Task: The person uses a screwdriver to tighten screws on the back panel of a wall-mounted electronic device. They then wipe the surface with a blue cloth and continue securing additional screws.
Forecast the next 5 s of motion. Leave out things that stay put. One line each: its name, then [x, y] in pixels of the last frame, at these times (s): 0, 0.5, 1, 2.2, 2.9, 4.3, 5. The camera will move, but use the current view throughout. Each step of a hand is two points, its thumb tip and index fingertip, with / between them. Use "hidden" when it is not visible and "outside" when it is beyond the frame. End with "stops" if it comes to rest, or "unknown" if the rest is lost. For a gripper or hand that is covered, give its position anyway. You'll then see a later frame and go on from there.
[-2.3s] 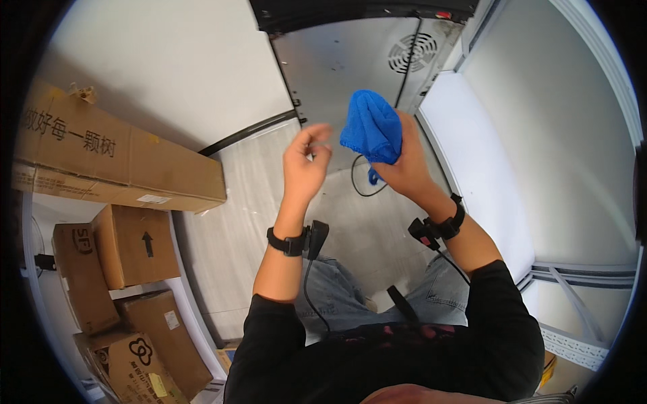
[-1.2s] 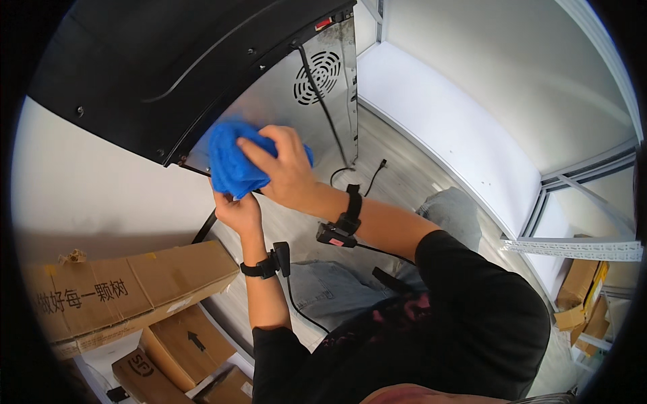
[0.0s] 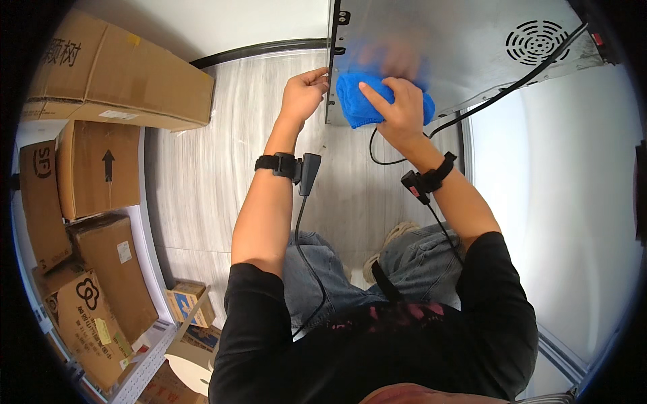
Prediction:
blue cloth: [366, 98] [375, 92] [376, 80] [438, 48] [364, 122] [370, 76] [348, 56]
left hand: [325, 83]/[325, 71] [335, 80]/[323, 48] [332, 65]/[319, 53] [358, 56]/[323, 43] [335, 65]/[322, 63] [370, 86]/[362, 70] [356, 93]/[355, 69]
right hand: [383, 104]/[364, 83] [389, 97]/[373, 79] [395, 87]/[384, 69] [457, 56]/[487, 15] [376, 125]/[366, 113] [377, 92]/[408, 81] [374, 73]/[396, 51]

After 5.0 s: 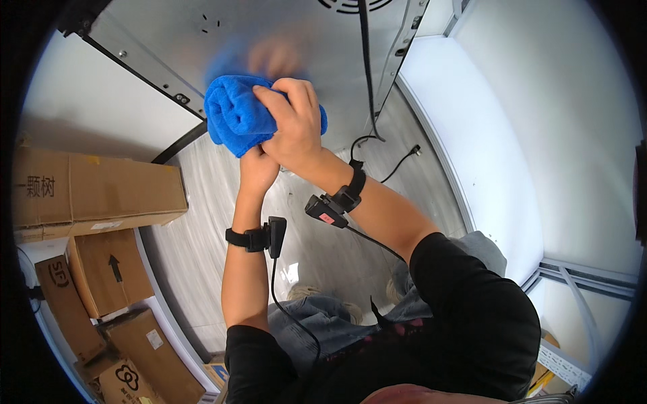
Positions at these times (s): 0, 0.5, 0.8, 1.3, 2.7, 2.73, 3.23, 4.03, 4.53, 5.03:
blue cloth: [243, 113] [358, 17] [215, 38] [260, 89] [522, 236] stops
gray-handled screwdriver: hidden hidden hidden hidden hidden hidden hidden hidden [524, 210] [489, 238]
left hand: [277, 138]/[266, 117] [266, 124]/[259, 103] [268, 120]/[261, 102] [265, 121]/[258, 106] [471, 199]/[476, 186] [474, 193]/[479, 178] unknown
right hand: [267, 118]/[268, 87] [341, 50]/[383, 11] [257, 61]/[255, 1] [289, 112]/[293, 59] [545, 211]/[555, 203] [554, 199]/[560, 193] unknown

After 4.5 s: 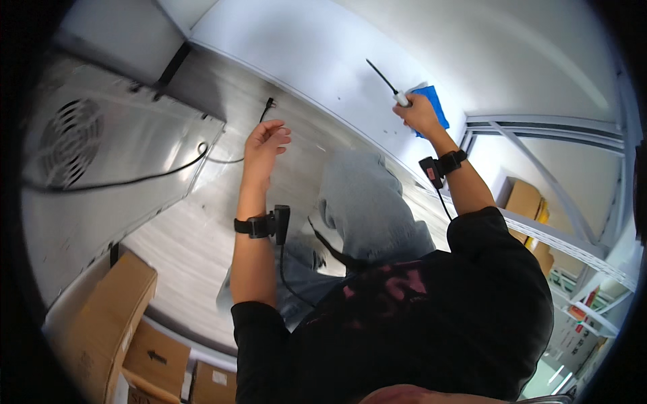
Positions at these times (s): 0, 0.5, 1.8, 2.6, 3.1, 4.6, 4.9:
gray-handled screwdriver: [398, 96] [392, 130] [203, 135] [187, 249] [179, 283] [131, 286] [128, 289]
small metal screw: [384, 131] hidden [205, 177] [123, 288] [119, 297] [79, 267] [80, 264]
left hand: [281, 131]/[283, 123] [290, 131]/[289, 125] [218, 169]/[217, 155] [130, 251]/[134, 249] [124, 262]/[126, 258] [90, 234]/[91, 222] [88, 230]/[91, 220]
right hand: [395, 107]/[399, 108] [390, 138]/[395, 136] [218, 158]/[222, 156] [217, 254]/[202, 228] [217, 284]/[196, 262] [156, 291]/[154, 273] [151, 289]/[150, 277]

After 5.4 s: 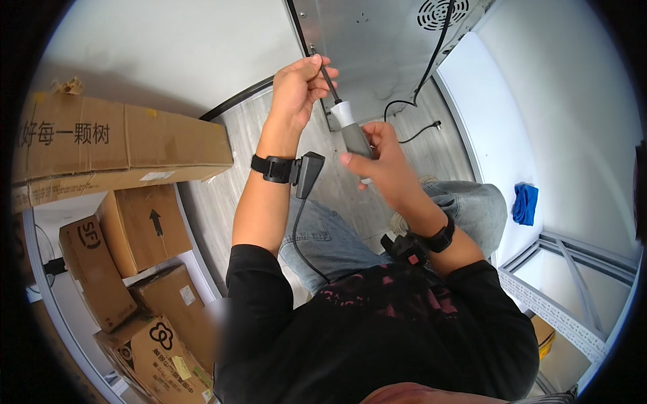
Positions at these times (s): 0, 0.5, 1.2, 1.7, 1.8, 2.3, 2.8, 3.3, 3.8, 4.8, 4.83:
gray-handled screwdriver: [341, 109] [343, 106] [341, 105] [345, 103] [346, 102] [337, 107] [333, 108] [339, 107] [343, 106] [548, 171] [547, 175]
left hand: [313, 56]/[327, 61] [319, 62]/[332, 66] [327, 65]/[335, 71] [331, 66]/[339, 73] [332, 65]/[340, 73] [325, 63]/[335, 71] [325, 64]/[333, 70] [323, 62]/[335, 57] [324, 62]/[326, 52] [448, 149]/[448, 143] [451, 151]/[451, 145]
right hand: [353, 140]/[356, 137] [370, 134]/[354, 145] [365, 136]/[348, 147] [376, 124]/[352, 142] [378, 126]/[353, 144] [364, 134]/[341, 144] [355, 137]/[338, 144] [362, 134]/[345, 146] [377, 129]/[346, 150] [546, 195]/[547, 185] [541, 197]/[542, 189]

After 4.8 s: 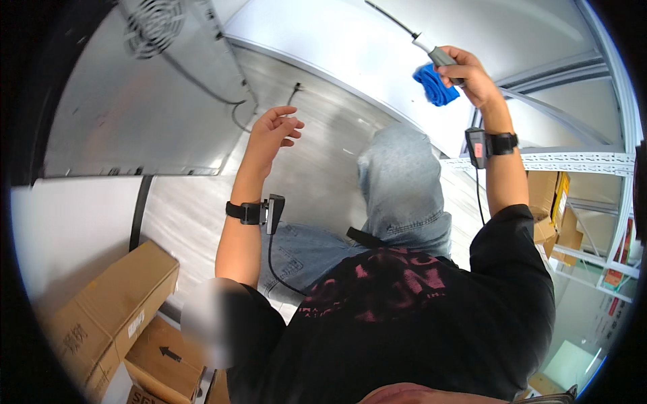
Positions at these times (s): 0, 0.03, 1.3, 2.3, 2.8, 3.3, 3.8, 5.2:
gray-handled screwdriver: [422, 42] [425, 47] [417, 94] [294, 108] [235, 170] [213, 180] [200, 190] [188, 193]
small metal screw: hidden hidden [345, 80] [236, 133] [186, 189] [171, 186] [144, 170] [140, 170]
left hand: [294, 118]/[295, 110] [300, 115]/[301, 108] [353, 80]/[346, 79] [230, 135]/[236, 131] [180, 190]/[185, 187] [165, 186]/[171, 184] [142, 174]/[150, 165] [152, 177]/[164, 172]
right hand: [439, 68]/[433, 56] [437, 73]/[433, 64] [414, 107]/[420, 100] [316, 109]/[308, 102] [257, 171]/[246, 156] [237, 184]/[223, 170] [218, 212]/[219, 189] [202, 211]/[207, 197]

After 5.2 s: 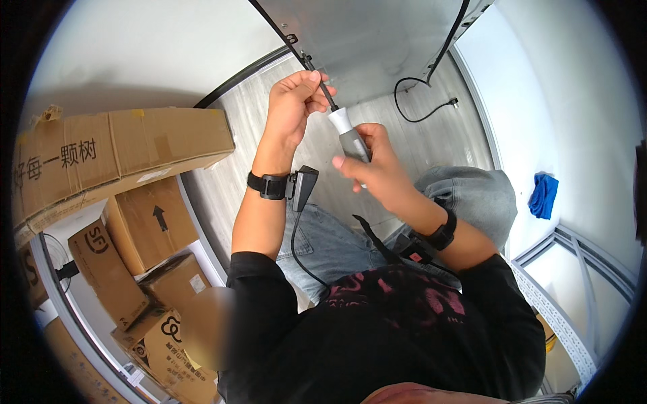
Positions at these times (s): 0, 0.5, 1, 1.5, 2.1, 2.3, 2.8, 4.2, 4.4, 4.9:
gray-handled screwdriver: [339, 117] [336, 119] [336, 116] [335, 114] [338, 111] [337, 111] [338, 111] [341, 114] [339, 113] [348, 132]
left hand: [312, 73]/[326, 78] [324, 80]/[335, 91] [324, 84]/[337, 93] [330, 91]/[341, 99] [334, 89]/[343, 99] [337, 100]/[351, 98] [332, 101]/[345, 88] [342, 110]/[346, 95] [347, 109]/[346, 97] [352, 119]/[355, 111]
right hand: [345, 147]/[353, 136] [345, 150]/[345, 147] [345, 145]/[343, 147] [340, 145]/[350, 134] [350, 141]/[350, 130] [355, 140]/[340, 138] [349, 143]/[338, 143] [351, 141]/[343, 143] [351, 141]/[345, 145] [364, 153]/[354, 154]

